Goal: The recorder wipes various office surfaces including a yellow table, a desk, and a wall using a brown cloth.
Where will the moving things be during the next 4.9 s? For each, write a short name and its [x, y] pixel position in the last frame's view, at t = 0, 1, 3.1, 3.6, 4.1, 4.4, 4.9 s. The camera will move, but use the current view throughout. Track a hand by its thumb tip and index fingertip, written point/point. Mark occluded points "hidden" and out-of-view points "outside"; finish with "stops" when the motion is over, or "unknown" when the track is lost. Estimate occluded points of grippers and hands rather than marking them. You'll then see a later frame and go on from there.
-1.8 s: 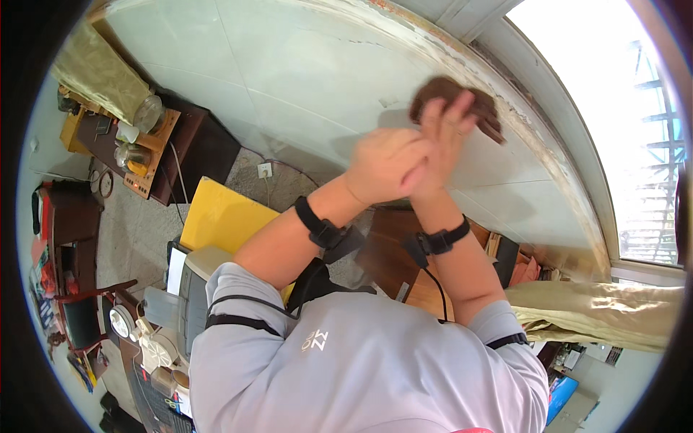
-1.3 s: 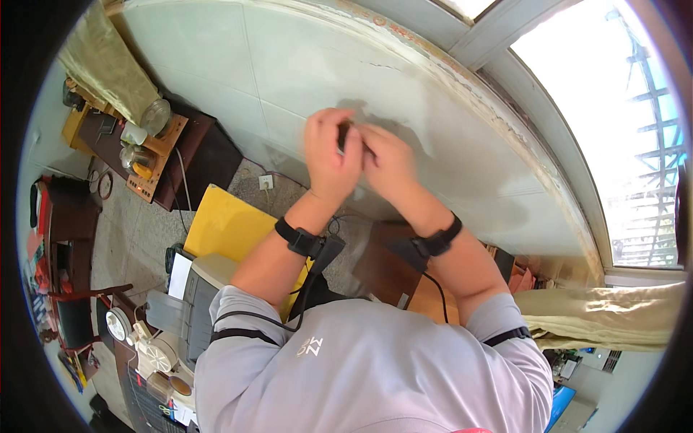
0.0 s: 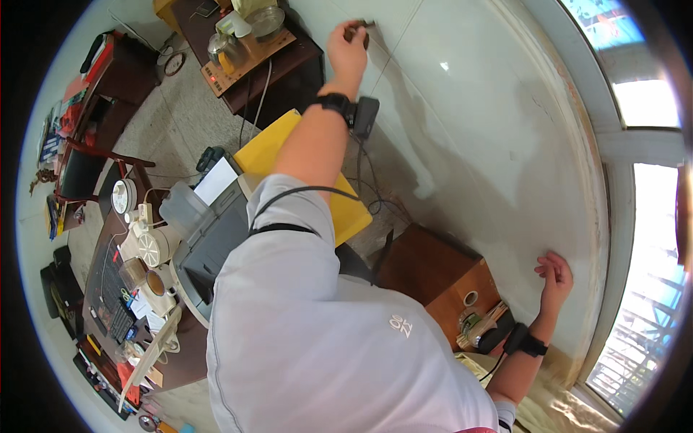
brown cloth: [358, 34] [390, 23] [453, 50] [407, 39] [529, 203] [487, 136] [483, 162]
left hand: [367, 30]/[359, 24] [411, 46]/[394, 29] [468, 82]/[456, 54] [422, 52]/[407, 31] [511, 210]/[523, 198] [482, 165]/[485, 148] [493, 184]/[482, 162]

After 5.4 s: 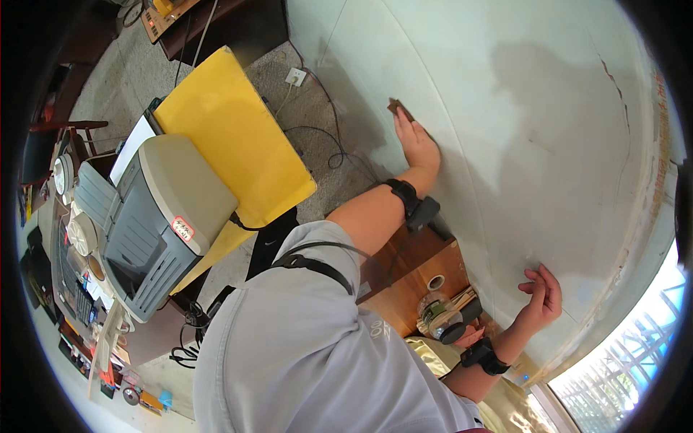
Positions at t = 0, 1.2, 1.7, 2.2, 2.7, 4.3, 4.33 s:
brown cloth: [400, 109] [382, 2] [328, 12] [326, 23] outside [470, 172] [474, 180]
left hand: [422, 123]/[404, 103] [405, 29]/[386, 5] [341, 19]/[331, 11] [341, 32]/[329, 22] [387, 22]/outside [482, 173]/[468, 132] [487, 182]/[473, 141]
right hand: [539, 278]/[541, 267] [543, 287]/[543, 273] [548, 298]/[547, 284] [550, 293]/[548, 280] [550, 292]/[548, 280] [413, 343]/[418, 333] [411, 344]/[415, 333]

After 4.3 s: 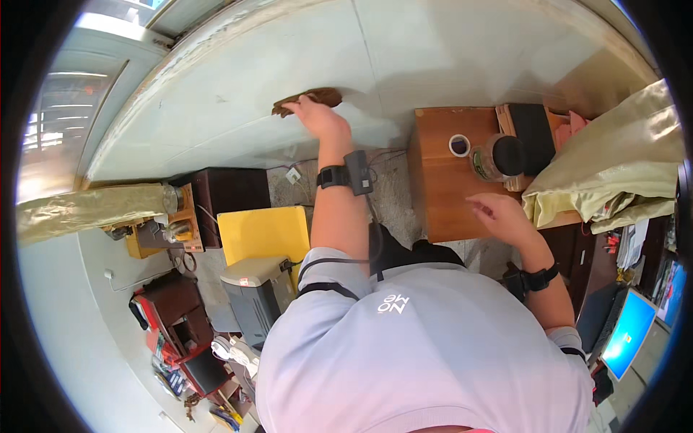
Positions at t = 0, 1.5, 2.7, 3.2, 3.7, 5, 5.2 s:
brown cloth: [312, 100] [408, 69] [429, 89] [378, 101] [371, 103] [371, 108] [334, 118]
left hand: [302, 95]/[283, 99] [407, 66]/[393, 76] [432, 85]/[409, 89] [376, 97]/[362, 105] [369, 97]/[358, 105] [360, 100]/[360, 108] [327, 109]/[323, 115]
right hand: [477, 212]/[471, 200] [510, 246]/[505, 237] [510, 247]/[505, 236] [508, 240]/[502, 231] [506, 241]/[500, 233] [506, 247]/[500, 239] [500, 245]/[495, 236]

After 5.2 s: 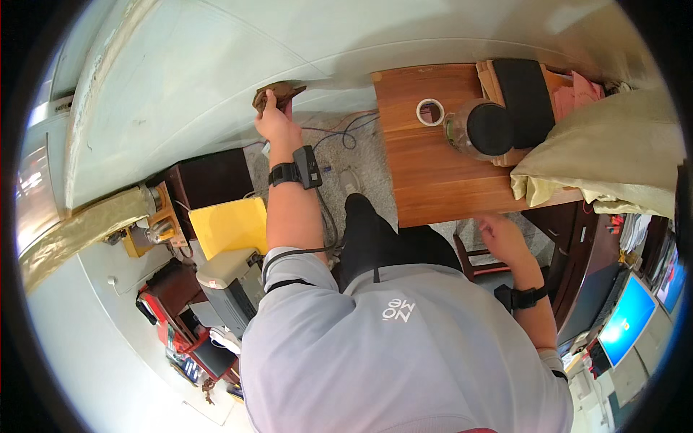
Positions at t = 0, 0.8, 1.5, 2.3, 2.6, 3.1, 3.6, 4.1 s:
brown cloth: [278, 96] [351, 89] [354, 76] [346, 128] [355, 162] [341, 163] [466, 78] [482, 67]
left hand: [267, 90]/[268, 95] [351, 86]/[334, 92] [359, 69]/[337, 73] [349, 130]/[336, 118] [355, 175]/[360, 143] [328, 172]/[332, 152] [296, 176]/[302, 168] [260, 178]/[265, 172]
right hand: [484, 229]/[478, 218] [477, 235]/[470, 225] [479, 239]/[472, 229] [471, 243]/[466, 233] [397, 207]/[403, 163] [346, 165]/[354, 146] [452, 76]/[463, 91] [468, 67]/[482, 68]

